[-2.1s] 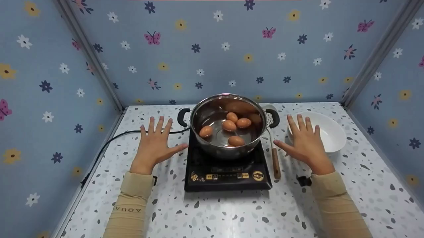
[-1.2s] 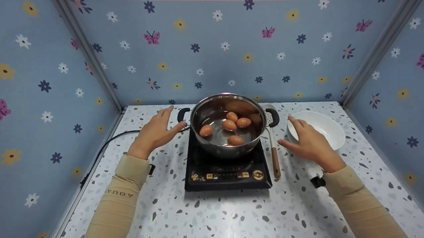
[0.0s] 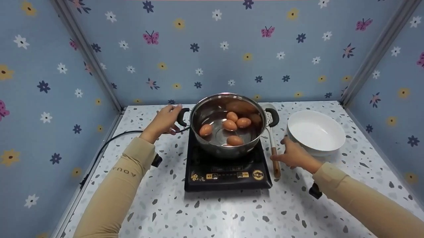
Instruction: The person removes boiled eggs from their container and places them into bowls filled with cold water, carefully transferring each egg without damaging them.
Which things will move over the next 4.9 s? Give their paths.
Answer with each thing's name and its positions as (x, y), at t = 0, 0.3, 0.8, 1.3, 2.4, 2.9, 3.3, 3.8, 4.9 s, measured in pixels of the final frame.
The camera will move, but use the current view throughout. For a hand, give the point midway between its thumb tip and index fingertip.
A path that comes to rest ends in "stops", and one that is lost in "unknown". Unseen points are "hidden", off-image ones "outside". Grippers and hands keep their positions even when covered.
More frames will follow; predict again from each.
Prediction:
white slotted spoon with wooden handle: (272, 140) (272, 140) (272, 140) (272, 139) (272, 136) (273, 128) (276, 118) (281, 105) (264, 101)
right hand: (271, 146) (269, 151) (268, 156) (268, 151) (271, 143) (272, 138) (276, 130) (285, 120) (281, 117)

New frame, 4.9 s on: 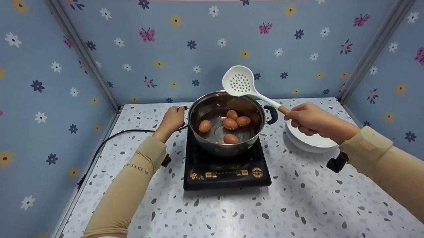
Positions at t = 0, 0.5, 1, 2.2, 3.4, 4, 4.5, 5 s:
white slotted spoon with wooden handle: (262, 98) (253, 109) (249, 114) (240, 120) (237, 134) (237, 132) (241, 125) (247, 122)
brown egg: (205, 126) (205, 126) (205, 126) (201, 131) (206, 137) (206, 132) (215, 121) (219, 117)
right hand: (280, 115) (274, 122) (270, 123) (260, 125) (261, 131) (261, 130) (266, 126) (271, 123)

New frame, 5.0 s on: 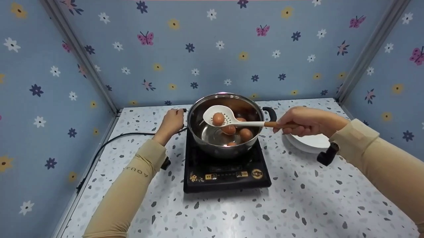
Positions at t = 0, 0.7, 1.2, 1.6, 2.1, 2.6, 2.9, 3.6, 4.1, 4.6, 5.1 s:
white slotted spoon with wooden handle: (246, 124) (254, 120) (261, 117) (267, 113) (279, 108) (294, 104) (305, 104) (320, 112) (326, 123) (329, 130) (329, 134)
brown egg: (219, 119) (226, 115) (232, 111) (238, 106) (250, 100) (266, 95) (277, 93) (294, 101) (300, 111) (301, 119) (298, 127)
right hand: (270, 125) (278, 122) (286, 119) (292, 116) (305, 111) (321, 109) (329, 109) (344, 120) (349, 131) (355, 137) (354, 141)

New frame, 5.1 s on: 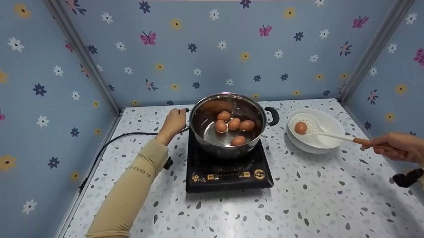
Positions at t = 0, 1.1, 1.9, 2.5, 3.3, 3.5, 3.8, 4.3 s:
white slotted spoon with wooden handle: (332, 135) (333, 130) (336, 125) (332, 119) (315, 105) (310, 103) (302, 101) (286, 102)
brown egg: (301, 128) (306, 138) stops
right hand: (357, 142) (359, 140) (362, 134) (356, 126) (342, 114) (337, 113) (328, 111) (313, 110)

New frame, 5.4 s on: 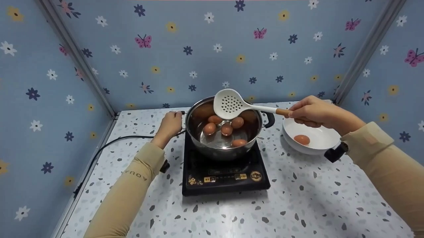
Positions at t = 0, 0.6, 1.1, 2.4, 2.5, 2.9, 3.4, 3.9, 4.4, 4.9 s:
white slotted spoon with wooden handle: (258, 108) (250, 111) (246, 112) (237, 128) (237, 129) (237, 135) (237, 137) (237, 137) (238, 133) (242, 130)
brown egg: (210, 129) (210, 129) (210, 129) (203, 140) (204, 142) (209, 147) (207, 144) (205, 136) (208, 133) (212, 127)
right hand: (281, 112) (272, 115) (268, 116) (261, 127) (260, 128) (261, 129) (263, 130) (264, 130) (265, 129) (267, 128)

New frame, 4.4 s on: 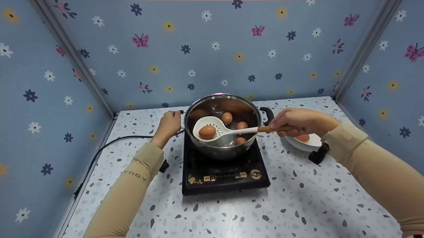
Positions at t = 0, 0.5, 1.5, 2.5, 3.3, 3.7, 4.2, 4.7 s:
white slotted spoon with wooden handle: (237, 132) (241, 128) (250, 121) (261, 113) (271, 109) (277, 107) (288, 104) (298, 103)
brown egg: (207, 132) (211, 126) (219, 118) (230, 107) (240, 103) (245, 100) (256, 95) (267, 92)
right hand: (264, 127) (267, 126) (275, 120) (285, 113) (296, 111) (303, 109) (313, 107) (323, 107)

